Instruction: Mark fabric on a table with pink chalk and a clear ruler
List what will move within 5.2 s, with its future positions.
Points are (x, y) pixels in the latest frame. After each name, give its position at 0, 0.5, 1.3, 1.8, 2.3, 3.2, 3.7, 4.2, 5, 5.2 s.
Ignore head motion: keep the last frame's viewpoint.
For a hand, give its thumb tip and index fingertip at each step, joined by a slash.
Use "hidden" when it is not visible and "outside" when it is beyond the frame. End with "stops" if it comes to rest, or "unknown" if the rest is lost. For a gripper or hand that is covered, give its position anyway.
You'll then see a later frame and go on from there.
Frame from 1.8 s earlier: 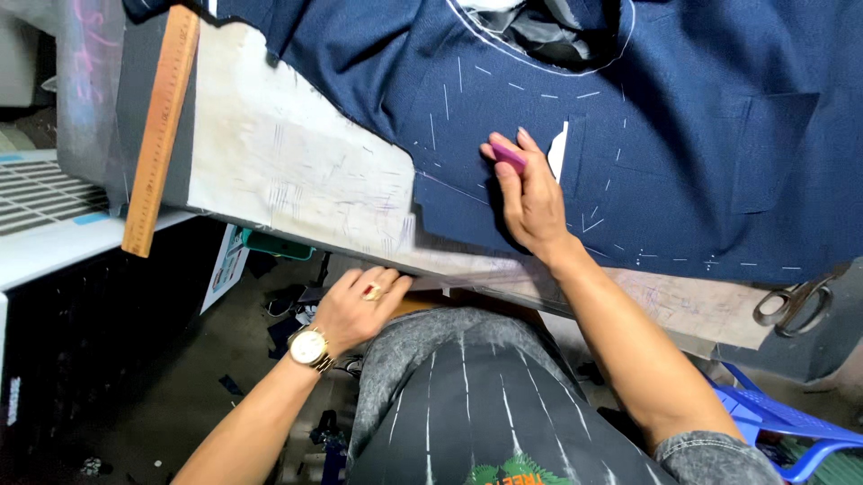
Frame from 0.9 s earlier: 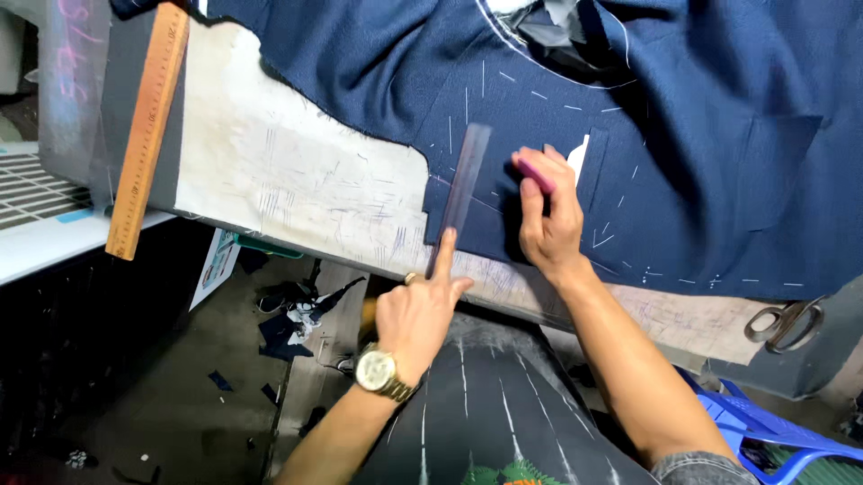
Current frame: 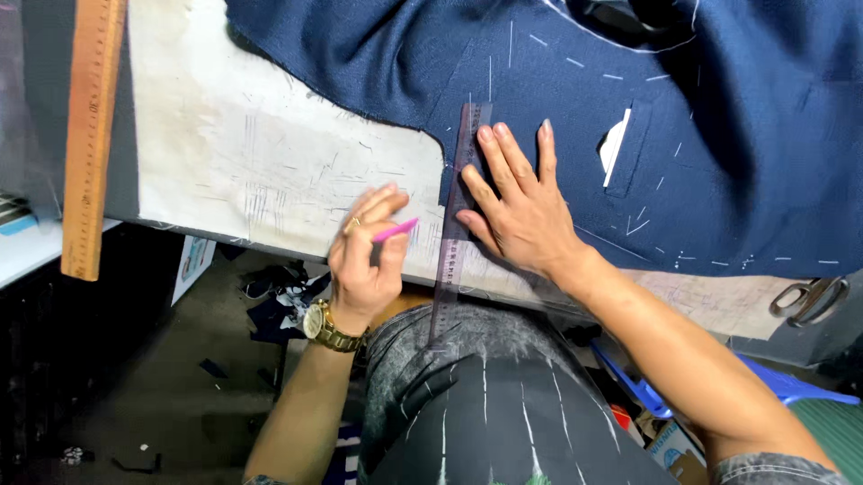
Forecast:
pink tailor's chalk: (395, 230) (468, 270) (421, 273) (349, 186) stops
clear plastic ruler: (456, 226) (448, 220) (459, 227) (457, 223) (452, 215) stops
left hand: (404, 230)/(403, 230) (474, 269)/(464, 259) (424, 270)/(424, 269) (354, 190)/(353, 182) (352, 185)/(350, 177) (354, 184)/(352, 177) (351, 188)/(348, 176) stops
right hand: (452, 210)/(463, 170) (506, 216)/(515, 184) (457, 211)/(464, 176) (446, 213)/(459, 172) (443, 216)/(458, 172) (446, 211)/(453, 166) stops

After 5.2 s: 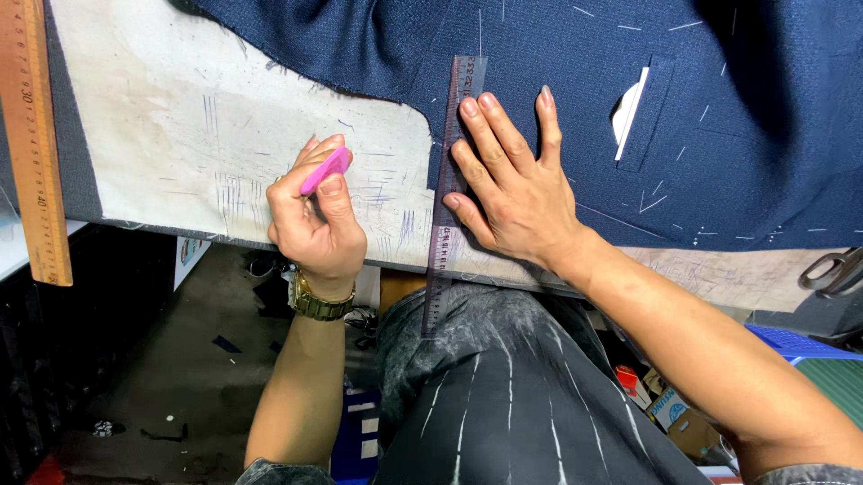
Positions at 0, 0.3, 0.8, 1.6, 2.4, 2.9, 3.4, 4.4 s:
pink tailor's chalk: (325, 170) (327, 169) (396, 157) (439, 167) (472, 248) (489, 179) (565, 117) (561, 105)
clear plastic ruler: (449, 198) (449, 199) (452, 205) (453, 208) (466, 213) (25, 443) (283, 214) (414, 226)
navy blue jacket fabric: (645, 57) (645, 57) (645, 57) (645, 57) (645, 57) (645, 57) (679, 11) (713, 18)
left hand: (329, 178)/(324, 159) (328, 178)/(324, 159) (394, 172)/(369, 147) (437, 177)/(435, 149) (432, 306)/(397, 285) outside (349, 103)/(363, 85) (478, 152)/(479, 115)

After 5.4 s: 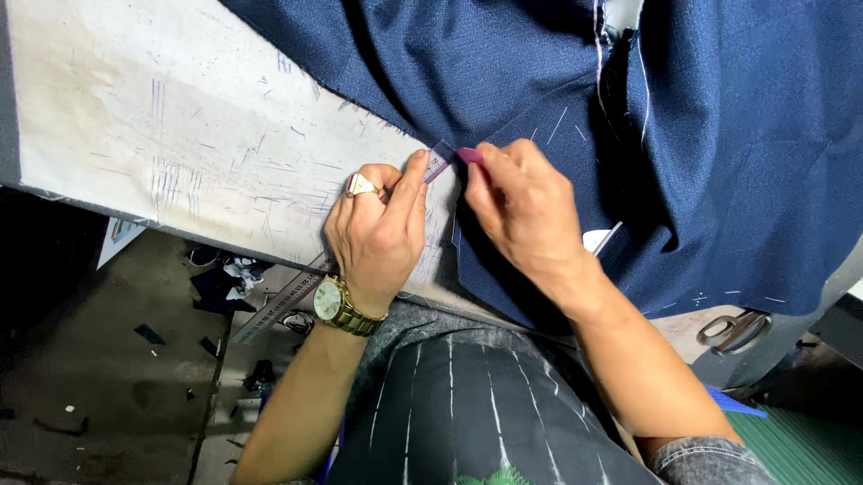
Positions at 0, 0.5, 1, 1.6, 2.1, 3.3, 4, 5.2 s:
pink tailor's chalk: (471, 156) (506, 156) (472, 158) (450, 154) (425, 139) (425, 136) (410, 111) (382, 94)
clear plastic ruler: (347, 244) (346, 254) (346, 262) (344, 260) (337, 265) (324, 253) (304, 244) (290, 242)
navy blue jacket fabric: (627, 105) (625, 95) (613, 83) stops
left hand: (418, 181)/(426, 152) (411, 180)/(414, 149) (405, 189)/(406, 160) (401, 188)/(404, 157) (396, 189)/(397, 157) (381, 176)/(377, 144) (354, 165)/(349, 130) (342, 151)/(336, 120)
right hand: (476, 161)/(476, 147) (503, 165)/(499, 159) (471, 164)/(471, 160) (451, 162)/(449, 153) (432, 152)/(426, 142) (427, 144)/(423, 131) (413, 115)/(405, 103) (380, 106)/(376, 95)

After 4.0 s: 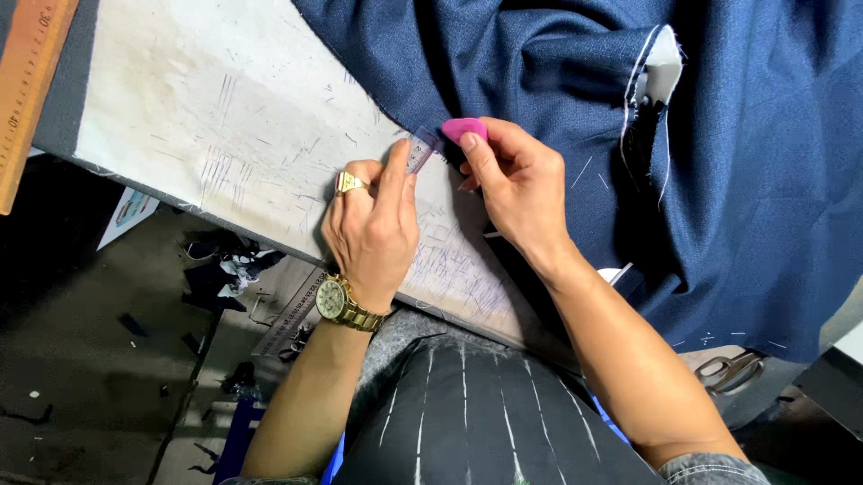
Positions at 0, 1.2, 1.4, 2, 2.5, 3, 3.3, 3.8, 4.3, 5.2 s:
pink tailor's chalk: (464, 131) (443, 112) (443, 110) (429, 114) (419, 98) (409, 95) (416, 112) (460, 165) (482, 129) (452, 119)
clear plastic ruler: (349, 242) (338, 239) (325, 224) (321, 225) (298, 213) (297, 211) (297, 213) (333, 221) (316, 209) (313, 207)
navy blue jacket fabric: (641, 124) (641, 124) (641, 124) (641, 124) (641, 124) (641, 124) (631, 111) (626, 98) (613, 94) (613, 94)
left hand: (405, 174)/(406, 141) (398, 160)/(396, 131) (383, 152)/(382, 120) (384, 152)/(382, 121) (359, 137)/(356, 102) (363, 140)/(359, 104) (363, 139)/(359, 104) (412, 147)/(415, 115) (398, 153)/(405, 121) (393, 147)/(397, 116)
right hand: (467, 134)/(460, 122) (440, 123)/(438, 112) (446, 118)/(443, 105) (433, 123)/(431, 111) (420, 106)/(419, 98) (405, 102)/(402, 91) (424, 115)/(425, 110) (470, 176)/(477, 180) (479, 136)/(472, 130) (454, 125)/(457, 104)

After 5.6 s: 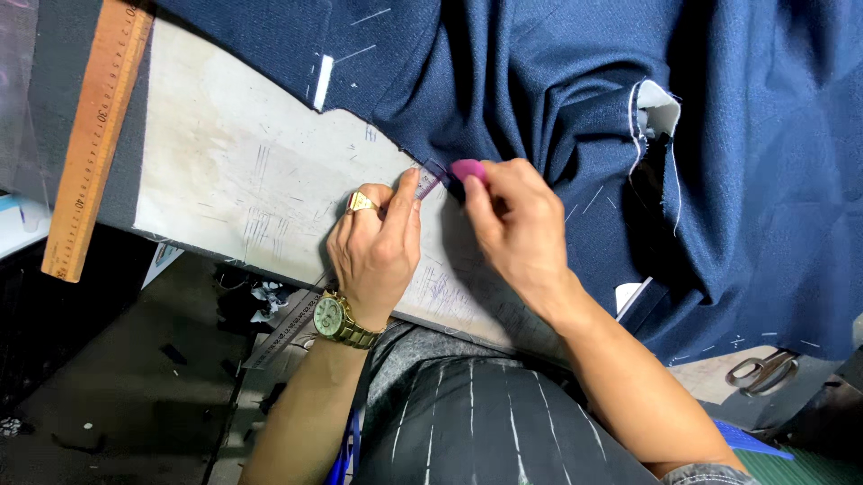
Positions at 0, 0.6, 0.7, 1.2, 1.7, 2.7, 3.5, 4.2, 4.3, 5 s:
pink tailor's chalk: (468, 170) (451, 148) (446, 147) (440, 151) (424, 158) (417, 127) (395, 102) (414, 109) (423, 110) (508, 182)
clear plastic ruler: (347, 264) (329, 244) (328, 245) (327, 248) (303, 227) (303, 232) (288, 218) (287, 223) (273, 240) (81, 92)
navy blue jacket fabric: (618, 121) (618, 121) (618, 121) (618, 121) (618, 121) (618, 121) (618, 121) (618, 121) (618, 121) (572, 44)
left hand: (411, 198)/(415, 172) (391, 180)/(392, 150) (392, 180)/(392, 150) (391, 179)/(391, 150) (373, 159)/(374, 130) (371, 163)/(371, 133) (343, 149)/(337, 116) (338, 150)/(333, 118) (313, 158)/(300, 129) (70, 68)/(33, 35)
right hand: (462, 177)/(460, 165) (452, 153)/(450, 136) (449, 152)/(449, 135) (441, 155)/(438, 144) (423, 168)/(424, 162) (418, 135)/(416, 123) (398, 112)/(396, 91) (412, 118)/(405, 109) (418, 119)/(411, 111) (499, 178)/(499, 155)

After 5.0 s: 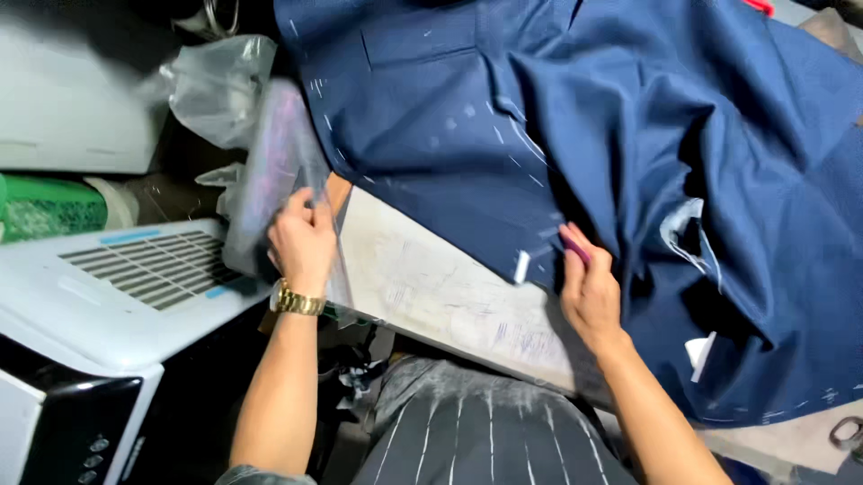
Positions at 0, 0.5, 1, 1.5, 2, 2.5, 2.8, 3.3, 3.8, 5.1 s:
pink tailor's chalk: (576, 249) (610, 309) (570, 263) (551, 299) (517, 303) (513, 304) (517, 307) (460, 247) (418, 226) (544, 355)
clear plastic ruler: (321, 216) (335, 230) (335, 230) (335, 230) (335, 230) (335, 230) (335, 230) (335, 230) (335, 230) (428, 258)
navy blue jacket fabric: (607, 162) (633, 186) (630, 202) (609, 224) (595, 232) (592, 231) (594, 228) (577, 213) stops
left hand: (316, 204)/(302, 189) (331, 76)/(313, 86) (453, 232)/(453, 219) (458, 299)/(456, 315) (469, 303)/(463, 318) (471, 303)/(464, 312) (469, 300)/(460, 308) (419, 252)/(420, 242) (416, 254)/(414, 242) (458, 292)/(451, 298)
right hand: (569, 247)/(567, 232) (603, 309)/(605, 301) (567, 274)/(564, 267) (542, 303)/(536, 301) (518, 308)/(517, 302) (514, 308)/(512, 302) (521, 311)/(519, 307) (463, 257)/(462, 255) (420, 233)/(420, 226) (542, 367)/(542, 358)

